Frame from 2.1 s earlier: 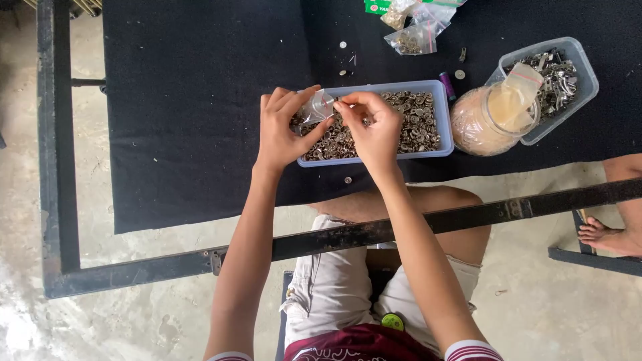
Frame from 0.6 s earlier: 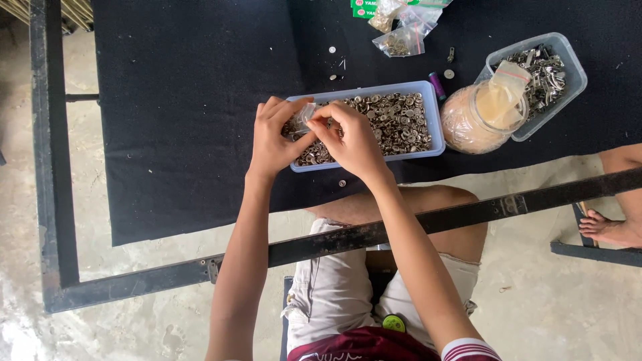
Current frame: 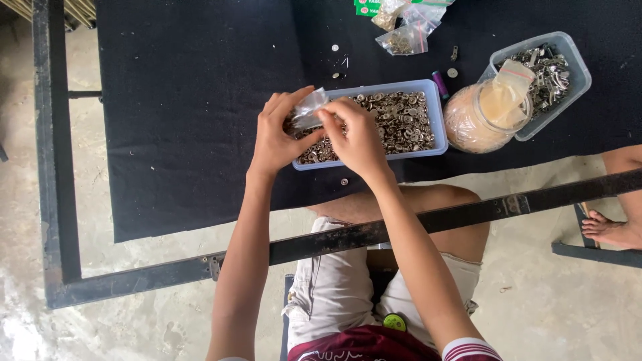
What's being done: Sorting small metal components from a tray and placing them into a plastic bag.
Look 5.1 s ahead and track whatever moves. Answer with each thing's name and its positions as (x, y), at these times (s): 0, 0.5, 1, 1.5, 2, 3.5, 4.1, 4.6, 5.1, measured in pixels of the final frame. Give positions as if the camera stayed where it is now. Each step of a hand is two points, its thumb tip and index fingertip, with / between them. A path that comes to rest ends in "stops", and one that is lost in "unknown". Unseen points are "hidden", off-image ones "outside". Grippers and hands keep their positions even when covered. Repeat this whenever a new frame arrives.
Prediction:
small clear zip bag of metal parts: (307, 109) (288, 80) (240, 78) (256, 76) (255, 76) (286, 100) (269, 98) (303, 108) (280, 91)
left hand: (329, 132)/(313, 90) (287, 95)/(286, 74) (270, 96)/(245, 70) (281, 94)/(267, 71) (285, 99)/(262, 65) (292, 103)/(290, 88) (292, 94)/(259, 81) (321, 119)/(304, 100) (289, 96)/(279, 84)
right hand: (322, 113)/(315, 112) (329, 118)/(325, 109) (318, 129)/(313, 119) (322, 116)/(317, 110) (327, 119)/(318, 107) (310, 136)/(312, 126) (314, 133)/(314, 127) (335, 101)/(332, 99) (335, 103)/(339, 93)

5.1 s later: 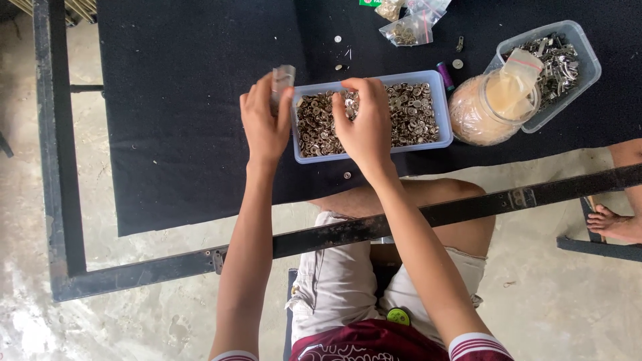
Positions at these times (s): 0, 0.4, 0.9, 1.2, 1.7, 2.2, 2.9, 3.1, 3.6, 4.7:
small clear zip bag of metal parts: (283, 83) (287, 86) (296, 96) (306, 106) (281, 85) (289, 88) (291, 91) (294, 94) (300, 104) (268, 83)
left hand: (293, 88)/(282, 76) (295, 89)/(287, 76) (317, 102)/(296, 79) (328, 117)/(315, 87) (291, 89)/(281, 79) (300, 91)/(287, 83) (304, 95)/(290, 84) (308, 97)/(293, 83) (319, 112)/(309, 89) (264, 92)/(263, 72)
right hand: (338, 95)/(343, 85) (311, 119)/(320, 105) (323, 111)/(322, 109) (329, 100)/(326, 95) (324, 108)/(324, 101) (315, 109)/(309, 103) (318, 107)/(314, 103) (322, 92)/(317, 90) (315, 97)/(312, 92) (335, 104)/(332, 98)

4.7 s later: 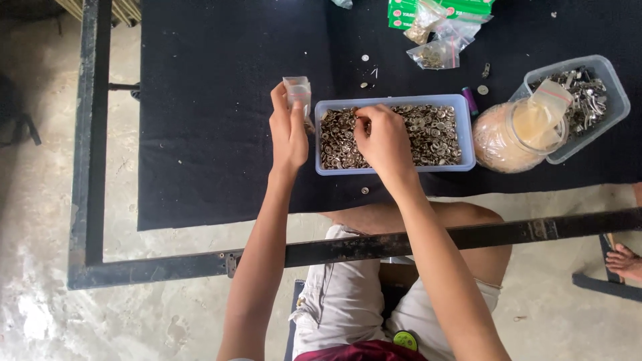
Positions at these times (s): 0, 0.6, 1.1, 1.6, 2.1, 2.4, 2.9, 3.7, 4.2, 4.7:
small clear zip bag of metal parts: (298, 95) (298, 99) (332, 125) (331, 124) (321, 116) (302, 106) (328, 114) (320, 121) (271, 86) (291, 79)
left hand: (294, 103)/(294, 84) (306, 98)/(308, 99) (351, 133)/(349, 121) (347, 127)/(347, 122) (331, 119)/(334, 107) (320, 105)/(308, 90) (346, 122)/(326, 112) (343, 126)/(330, 94) (283, 92)/(287, 94) (302, 98)/(287, 79)
right hand: (359, 120)/(357, 114) (349, 125)/(349, 114) (345, 127)/(346, 119) (349, 123)/(349, 117) (357, 120)/(350, 113) (350, 119)/(347, 109) (356, 103)/(350, 100) (337, 125)/(332, 109) (331, 131)/(339, 115) (326, 156)/(328, 122)

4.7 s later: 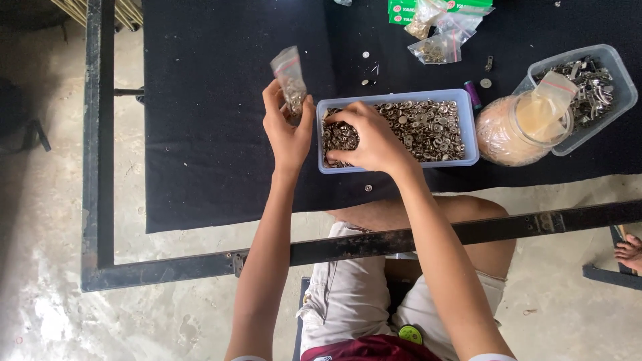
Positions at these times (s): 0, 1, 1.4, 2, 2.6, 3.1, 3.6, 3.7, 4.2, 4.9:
small clear zip bag of metal parts: (290, 80) (305, 98) (339, 106) (333, 111) (330, 117) (331, 117) (319, 94) (302, 91) (311, 95) (308, 97)
left hand: (302, 98)/(286, 81) (315, 106)/(309, 88) (331, 109)/(331, 106) (358, 141)/(335, 94) (338, 128)/(339, 105) (342, 128)/(338, 106) (327, 107)/(320, 89) (309, 100)/(301, 83) (312, 102)/(316, 101) (317, 100)/(310, 80)
right hand: (327, 155)/(328, 121) (344, 127)/(340, 120) (348, 121)/(348, 117) (358, 109)/(357, 103) (345, 118)/(346, 114) (331, 129)/(335, 122) (342, 119)/(349, 113) (327, 137)/(342, 122) (340, 131)/(334, 121) (339, 132)/(338, 129)

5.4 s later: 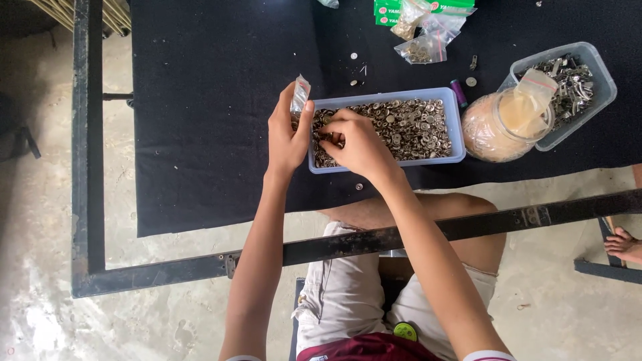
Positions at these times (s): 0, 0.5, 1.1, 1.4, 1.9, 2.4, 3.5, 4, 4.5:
small clear zip bag of metal parts: (300, 98) (310, 105) (320, 117) (318, 112) (278, 97) (290, 99) (307, 114) (307, 114) (302, 111)
left hand: (311, 103)/(302, 81) (328, 112)/(312, 84) (338, 128)/(330, 98) (337, 120)/(325, 92) (282, 98)/(285, 80) (289, 104)/(287, 86) (320, 115)/(318, 95) (320, 116)/(317, 96) (311, 109)/(311, 101)
right hand: (324, 143)/(320, 133) (343, 111)/(340, 108) (342, 115)/(333, 105) (349, 115)/(341, 104) (331, 142)/(330, 129) (333, 128)/(335, 121) (345, 132)/(339, 134) (339, 140)/(341, 132) (331, 143)/(332, 135)

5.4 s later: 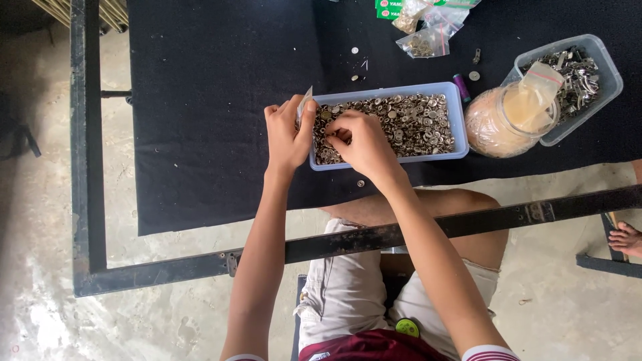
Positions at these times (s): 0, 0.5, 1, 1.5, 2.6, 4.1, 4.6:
small clear zip bag of metal parts: (304, 104) (303, 105) (304, 110) (316, 133) (317, 132) (315, 128) (309, 124)
left hand: (310, 102)/(316, 113) (311, 102)/(318, 112) (321, 106)/(317, 104) (323, 141)/(323, 131) (328, 129)/(322, 126) (328, 116)/(322, 120) (337, 115)/(325, 111)
right hand: (332, 138)/(326, 130) (332, 132)/(333, 125) (340, 130)/(336, 136) (351, 115)/(347, 112) (345, 125)/(345, 120) (371, 108)/(353, 99) (354, 127)/(350, 122)

